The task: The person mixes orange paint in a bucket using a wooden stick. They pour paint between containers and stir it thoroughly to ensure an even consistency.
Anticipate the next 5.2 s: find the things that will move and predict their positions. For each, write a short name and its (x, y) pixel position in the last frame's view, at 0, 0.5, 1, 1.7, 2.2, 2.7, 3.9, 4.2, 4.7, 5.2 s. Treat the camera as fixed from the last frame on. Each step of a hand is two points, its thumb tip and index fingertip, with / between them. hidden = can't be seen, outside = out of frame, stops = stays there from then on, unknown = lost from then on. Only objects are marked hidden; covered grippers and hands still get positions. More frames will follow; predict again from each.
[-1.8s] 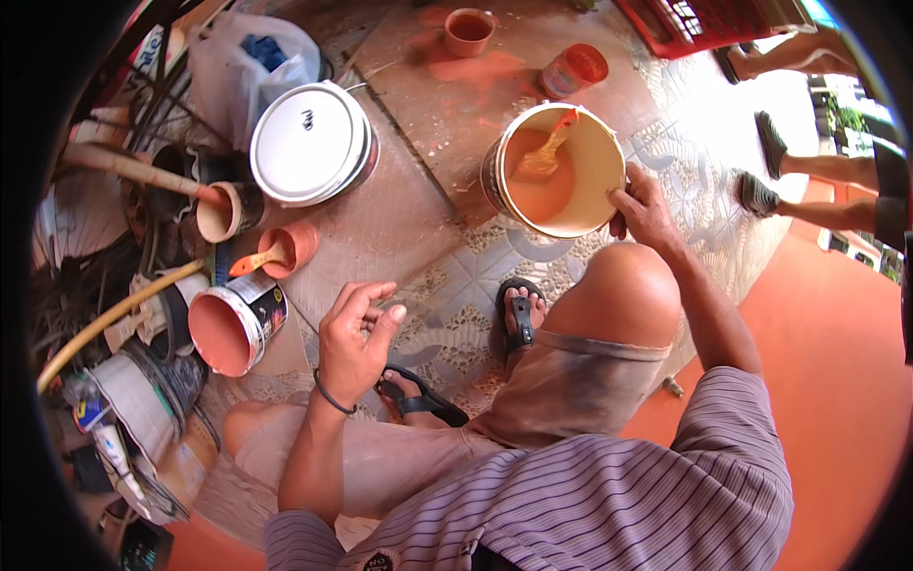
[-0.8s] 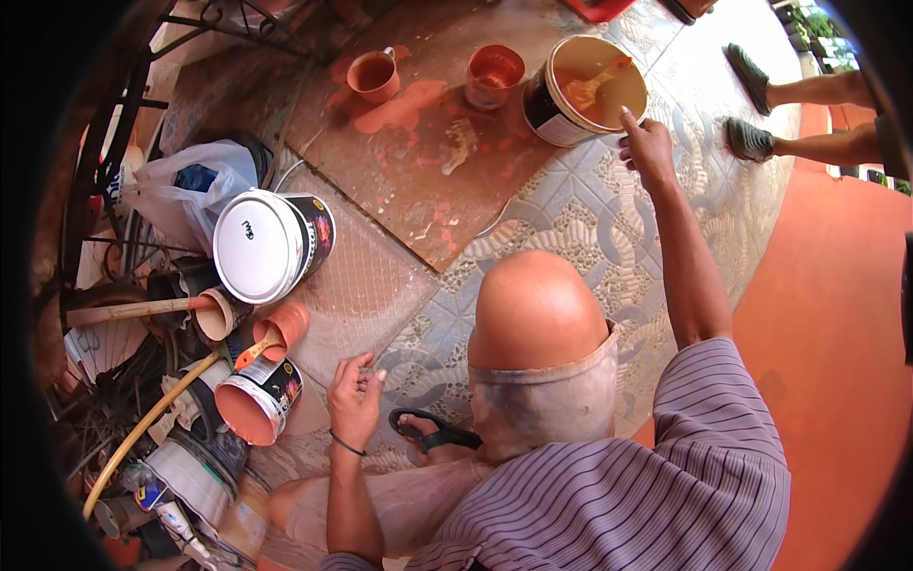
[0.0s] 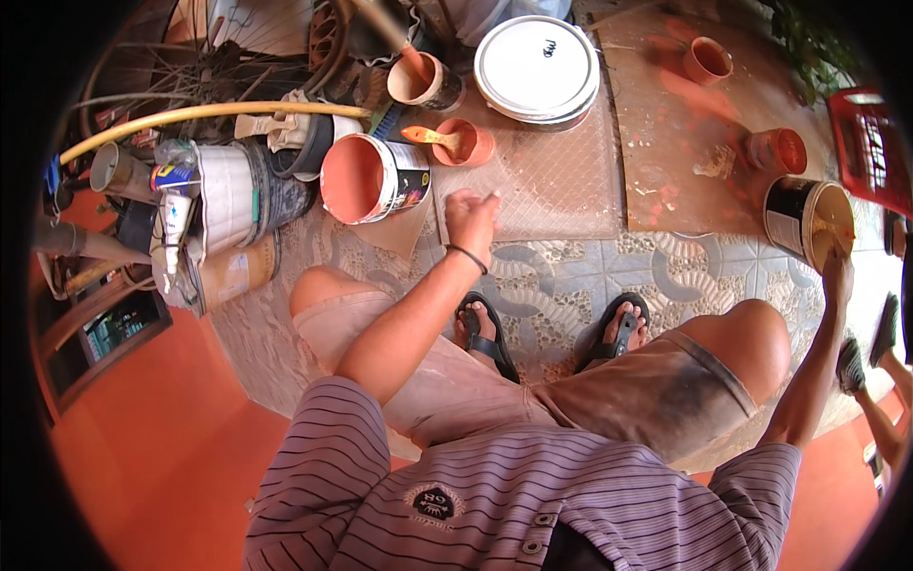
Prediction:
orange-tipped paintbrush: (832, 233) hidden hidden hidden hidden (830, 232) (840, 263) (843, 264) (837, 243) hidden
orange-tipped paintbrush: (434, 137) (427, 137) (427, 132) (398, 146) (394, 149) (395, 138) (397, 142) (399, 141) (397, 144) (414, 138)
left hand: (499, 194)/(475, 191) (439, 127)/(422, 126) (430, 119)/(427, 116) (357, 141)/(360, 137) (345, 146)/(352, 141) (331, 141)/(345, 132) (332, 140)/(337, 137) (335, 139)/(340, 136) (337, 148)/(345, 142) (364, 136)/(364, 131)
right hand: (834, 246)/(834, 234) (836, 247)/(837, 230) (841, 253)/(841, 239) (839, 253)/(839, 237) (836, 254)/(838, 241) (840, 255)/(846, 231) (846, 316)/(844, 308) (849, 316)/(845, 307) (844, 250)/(845, 248) (841, 239)/(847, 235)

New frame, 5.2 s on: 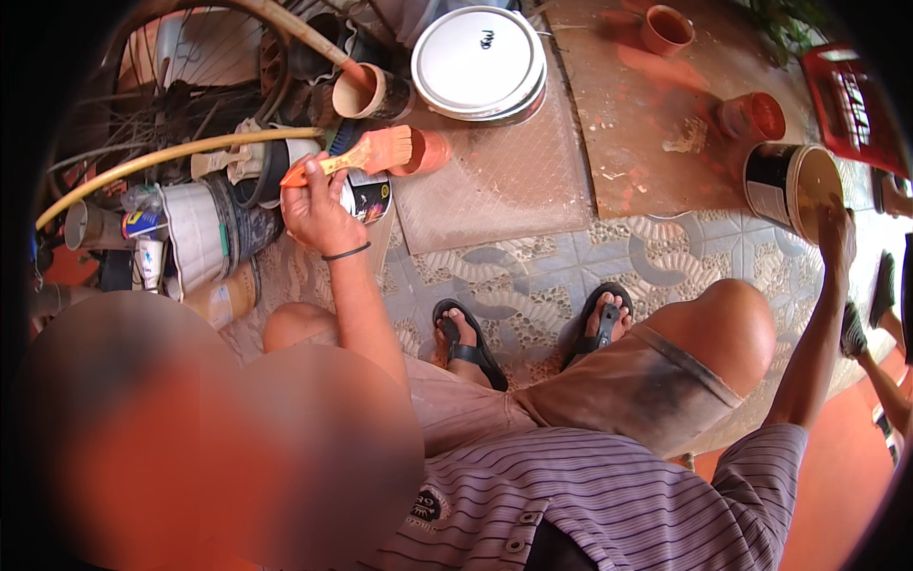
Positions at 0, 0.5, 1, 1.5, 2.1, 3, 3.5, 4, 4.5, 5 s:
orange-tipped paintbrush: (357, 157) (369, 149) (366, 158) (359, 158) (372, 152) stops
white bucket lid: (476, 61) (476, 61) (472, 64) (473, 64) (439, 42) (598, 152) (513, 214) stops
left hand: (310, 162)/(310, 156) (360, 152)/(350, 144) (363, 155)/(359, 145) (356, 156)/(353, 146) (373, 149)/(367, 143) (352, 151)/(348, 143) stops
right hand: (828, 201)/(834, 197) (571, 75)/(586, 44) (490, 118)/(445, 36) (500, 108)/(451, 33) (485, 69)/(456, 19) (653, 127)/(639, 133) (602, 75)/(583, 102) (595, 68)/(566, 86) (583, 67)/(557, 83) (559, 72)/(550, 81)

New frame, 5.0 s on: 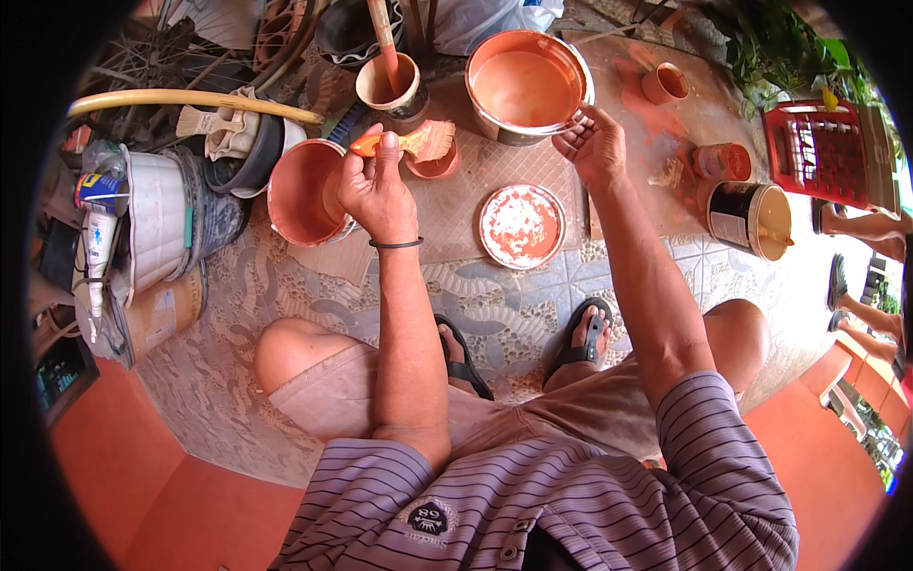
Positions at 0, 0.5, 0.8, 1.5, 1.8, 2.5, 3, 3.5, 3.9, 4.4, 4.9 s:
orange-tipped paintbrush: (411, 141) (406, 144) (403, 143) (397, 145) (401, 146) (463, 165) (613, 115) (612, 109) (615, 111) (621, 115) (624, 103)
bucket of orange paint: (528, 87) (529, 90) (538, 105) (549, 133) stops
left hand: (387, 134)/(379, 127) (382, 136)/(374, 129) (379, 134)/(372, 127) (370, 133)/(365, 130) (404, 147)/(386, 135) (462, 227)/(476, 206) (525, 179)/(511, 172) (519, 165)/(511, 166) (463, 143)/(457, 143) (333, 83)/(338, 81) (350, 104)/(353, 101)
right hand: (584, 107)/(572, 112) (579, 109)/(571, 118) (574, 139)/(568, 146) (586, 193)/(564, 222) (469, 181)/(445, 218) (460, 166)/(449, 177) (647, 130)/(658, 132) (650, 112)/(639, 109) (659, 116)/(656, 112) (665, 124)/(655, 117) (667, 115)/(667, 109)

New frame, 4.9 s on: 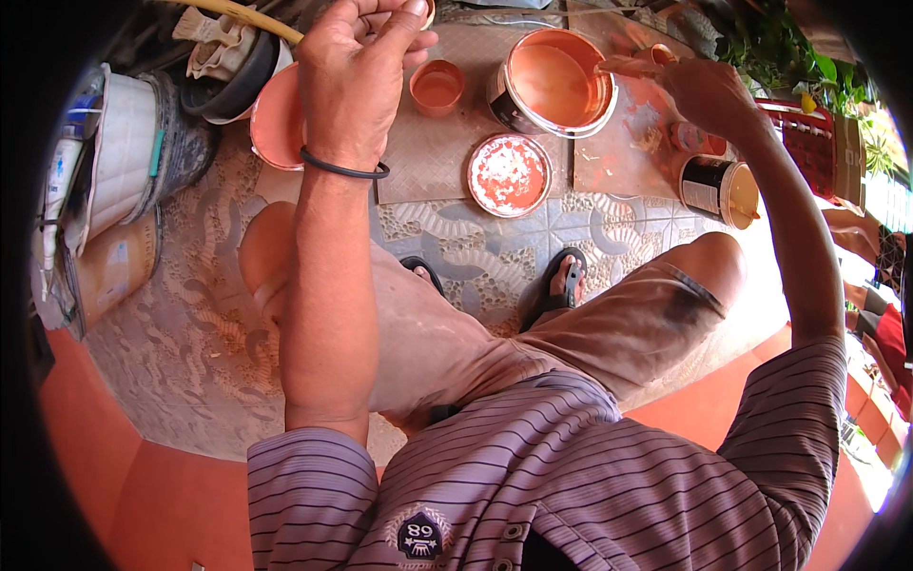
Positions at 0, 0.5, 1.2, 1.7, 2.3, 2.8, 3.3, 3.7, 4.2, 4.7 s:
orange-tipped paintbrush: (632, 67) (617, 72) (633, 88) (628, 79) (655, 88) (630, 86) (644, 97) (625, 70) (648, 94) (605, 109)
left hand: outside (418, 2)/(409, 2) (310, 0)/(309, 2) outside outside outside outside outside outside/(369, 1) (381, 15)/(372, 9)
right hand: (671, 84)/(670, 79) (656, 87)/(645, 72) (681, 100)/(667, 86) (660, 98)/(644, 80) (692, 112)/(668, 87) (657, 97)/(648, 79) (674, 120)/(669, 100) (668, 95)/(656, 71) (685, 118)/(686, 111) (617, 139)/(625, 139)

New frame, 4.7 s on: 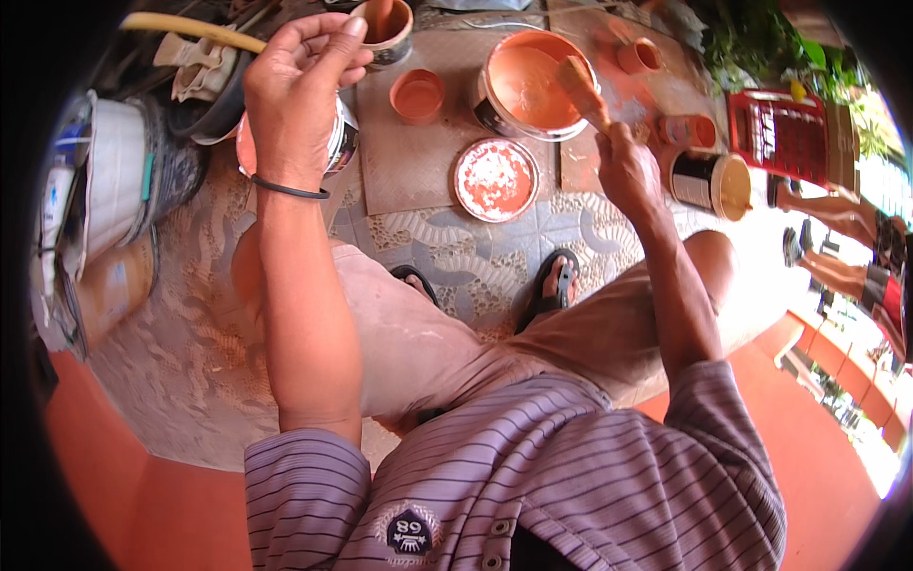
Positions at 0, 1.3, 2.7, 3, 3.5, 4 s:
orange-tipped paintbrush: (589, 103) (594, 105) (665, 79) (638, 81) (524, 56) (180, 112)
long wooden stirring stick: (382, 16) (382, 16) (382, 16) (382, 16) (382, 16) outside
left hand: (351, 28)/(344, 22) (376, 27)/(367, 24) (361, 29)/(353, 24) (370, 37)/(362, 37) (560, 114)/(562, 132) (215, 101)/(251, 90)
right hand: (603, 133)/(612, 132) (597, 134)/(611, 139) (645, 118)/(654, 121) (625, 123)/(638, 135) (554, 123)/(554, 87) outside

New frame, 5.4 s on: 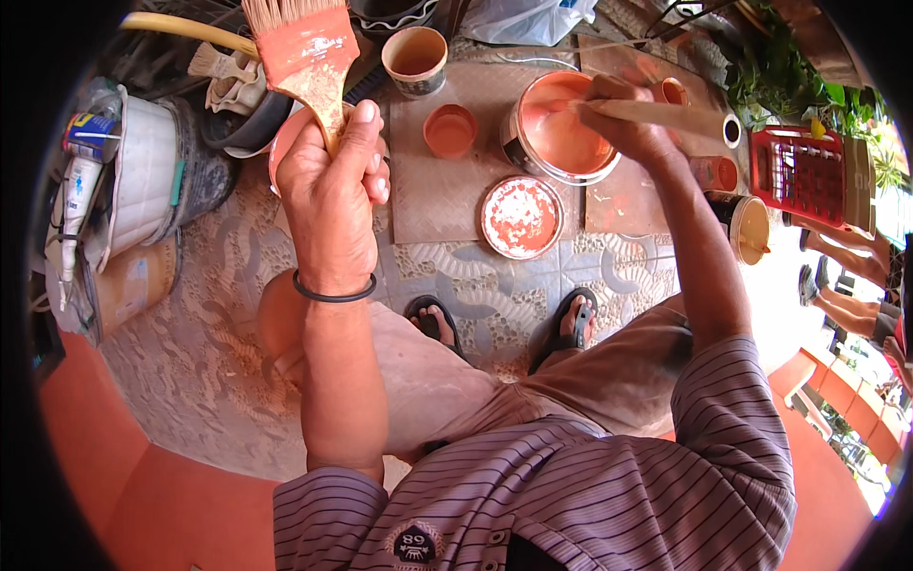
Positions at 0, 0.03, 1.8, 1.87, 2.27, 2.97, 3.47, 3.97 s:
orange-tipped paintbrush: (317, 71) (317, 73) (501, 218) (502, 218) (509, 207) (517, 203) (493, 231) (489, 235)
long wooden stirring stick: (649, 114) (649, 110) (605, 104) (603, 101) (598, 97) (635, 95) (651, 100) (645, 106)
left hand: (363, 98)/(371, 120) (361, 99)/(369, 121) (482, 229)/(470, 229) (485, 227)/(475, 225) (497, 211)/(488, 209) (486, 215)/(490, 206) (474, 240)/(479, 224) (467, 172)/(411, 145)
right hand: (579, 111)/(590, 108) (586, 110)/(597, 109) (576, 124)/(584, 125) (563, 114)/(570, 117) (564, 115)/(575, 117) (581, 103)/(596, 93) (599, 112)/(603, 111) (595, 105)/(606, 108)

